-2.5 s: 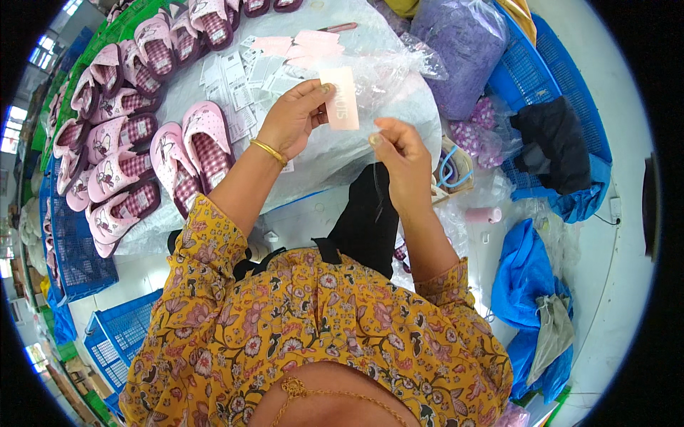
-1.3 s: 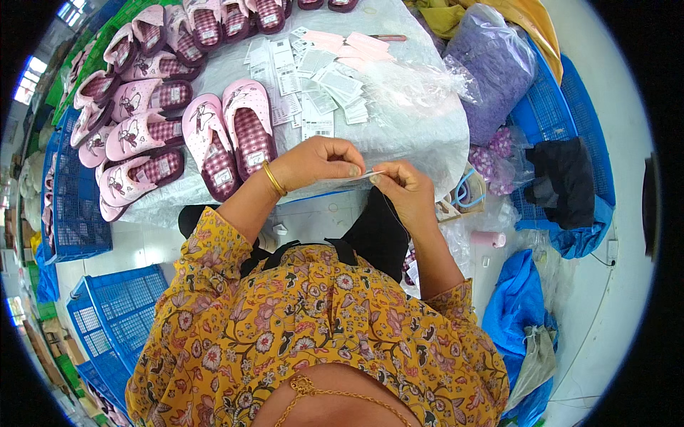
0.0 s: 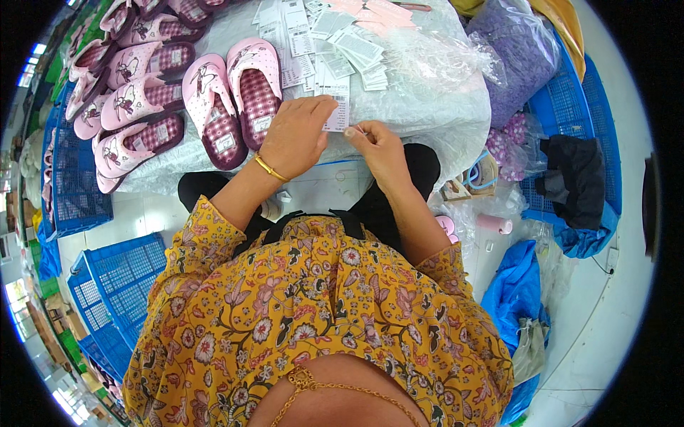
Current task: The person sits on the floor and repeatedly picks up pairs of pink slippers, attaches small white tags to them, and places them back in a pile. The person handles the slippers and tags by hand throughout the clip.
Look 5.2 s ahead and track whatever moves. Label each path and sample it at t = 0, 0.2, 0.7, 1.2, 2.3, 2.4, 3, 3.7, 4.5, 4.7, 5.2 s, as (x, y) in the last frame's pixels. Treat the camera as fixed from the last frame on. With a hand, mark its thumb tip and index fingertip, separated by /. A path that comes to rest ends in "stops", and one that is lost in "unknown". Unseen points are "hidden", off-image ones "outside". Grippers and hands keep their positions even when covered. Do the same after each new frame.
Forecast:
needle with thin tag string: (358, 131) (360, 130) (379, 164) (362, 152) (373, 148) (380, 146) (366, 149) (362, 156) (374, 138) (377, 136) (369, 150)
long white folding barcode tag: (336, 107) (339, 108) (352, 134) (348, 141) (341, 167) (343, 164) (360, 147) (360, 159) (358, 144) stops
left hand: (323, 132)/(335, 102) (326, 135)/(333, 103) (335, 127)/(330, 110) (341, 153)/(341, 127) (344, 144)/(341, 142) (341, 140)/(338, 139) (347, 146)/(345, 140) (352, 160)/(353, 156) (350, 92)/(344, 91) (337, 45)/(322, 46) (331, 40)/(320, 45)
right hand: (350, 131)/(352, 135) (349, 129)/(351, 138) (379, 162)/(376, 169) (359, 155)/(372, 130) (365, 155)/(368, 151) (373, 151)/(374, 147) (367, 153)/(375, 142) (363, 162)/(365, 150) (371, 146)/(374, 139) (376, 141)/(378, 136) (370, 154)/(374, 148)

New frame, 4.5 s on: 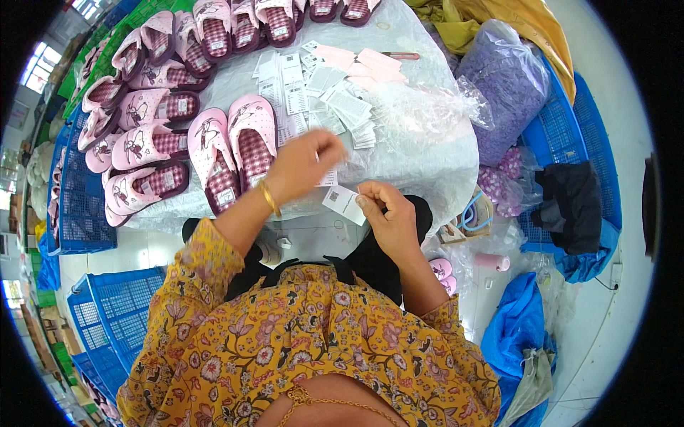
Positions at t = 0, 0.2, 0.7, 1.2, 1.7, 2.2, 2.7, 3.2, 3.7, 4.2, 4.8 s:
needle with thin tag string: (361, 194) (364, 192) (356, 207) (349, 213) (342, 155) (344, 161) (334, 192) (336, 173) (358, 179) (365, 186) (357, 129)
long white folding barcode tag: (344, 203) (344, 203) (340, 204) (332, 227) (342, 216) (327, 216) (308, 226) (307, 219) (339, 208) (344, 202) (352, 200)
small grey-white printed tag: (348, 106) (348, 106) (340, 109) (326, 113) (335, 151) (330, 152) (316, 205) (311, 219) (346, 196) hidden hidden
small white tag with black code: hidden hidden hidden hidden hidden hidden hidden hidden (314, 69) (315, 67) (332, 95)
left hand: (338, 151)/(334, 149) (329, 100)/(316, 101) (323, 97)/(313, 101) (314, 98)/(302, 100) (330, 152)/(329, 147) (329, 165)/(331, 161) (320, 185)/(317, 183) (287, 79)/(288, 77) (313, 53)/(301, 52) (307, 54)/(298, 49) (317, 90)/(316, 81)
right hand: (358, 202)/(361, 195) (363, 197)/(365, 192) (357, 211)/(360, 204) (349, 215)/(351, 210) (341, 159)/(354, 136) (341, 167)/(350, 152) (335, 198)/(342, 187) (339, 175)/(338, 170) (360, 182)/(360, 177) (367, 188)/(368, 183) (355, 131)/(363, 115)

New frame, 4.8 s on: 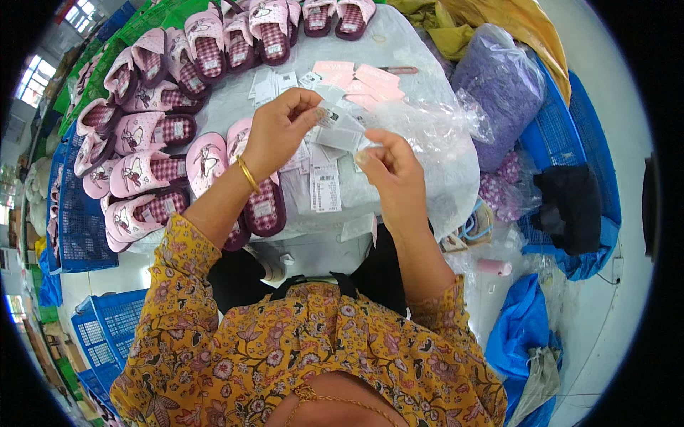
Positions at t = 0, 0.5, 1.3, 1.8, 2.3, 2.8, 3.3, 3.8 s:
pink paper hang tag: hidden (365, 235) (314, 253) (286, 262) hidden hidden hidden hidden
needle with thin tag string: (361, 155) (351, 159) (317, 232) (279, 215) (264, 191) (257, 193) (262, 186) (276, 183)
long white folding barcode tag: (358, 226) (349, 235) (302, 257) (271, 261) (272, 244) (273, 242) (277, 241) (280, 243)
small white tag with black code: (335, 117) (349, 151) (317, 234) hidden hidden hidden hidden hidden
left hand: (319, 114)/(318, 104) (332, 160)/(333, 149) (304, 232)/(302, 228) (240, 196)/(241, 187) (245, 176)/(247, 172) (241, 180)/(251, 175) (247, 181)/(255, 174) (265, 181)/(271, 172)
right hand: (359, 157)/(367, 139) (351, 162)/(360, 142) (318, 231)/(323, 221) (277, 217)/(277, 214) (262, 192)/(270, 178) (260, 199)/(267, 182) (266, 190)/(274, 176) (272, 187)/(281, 176)

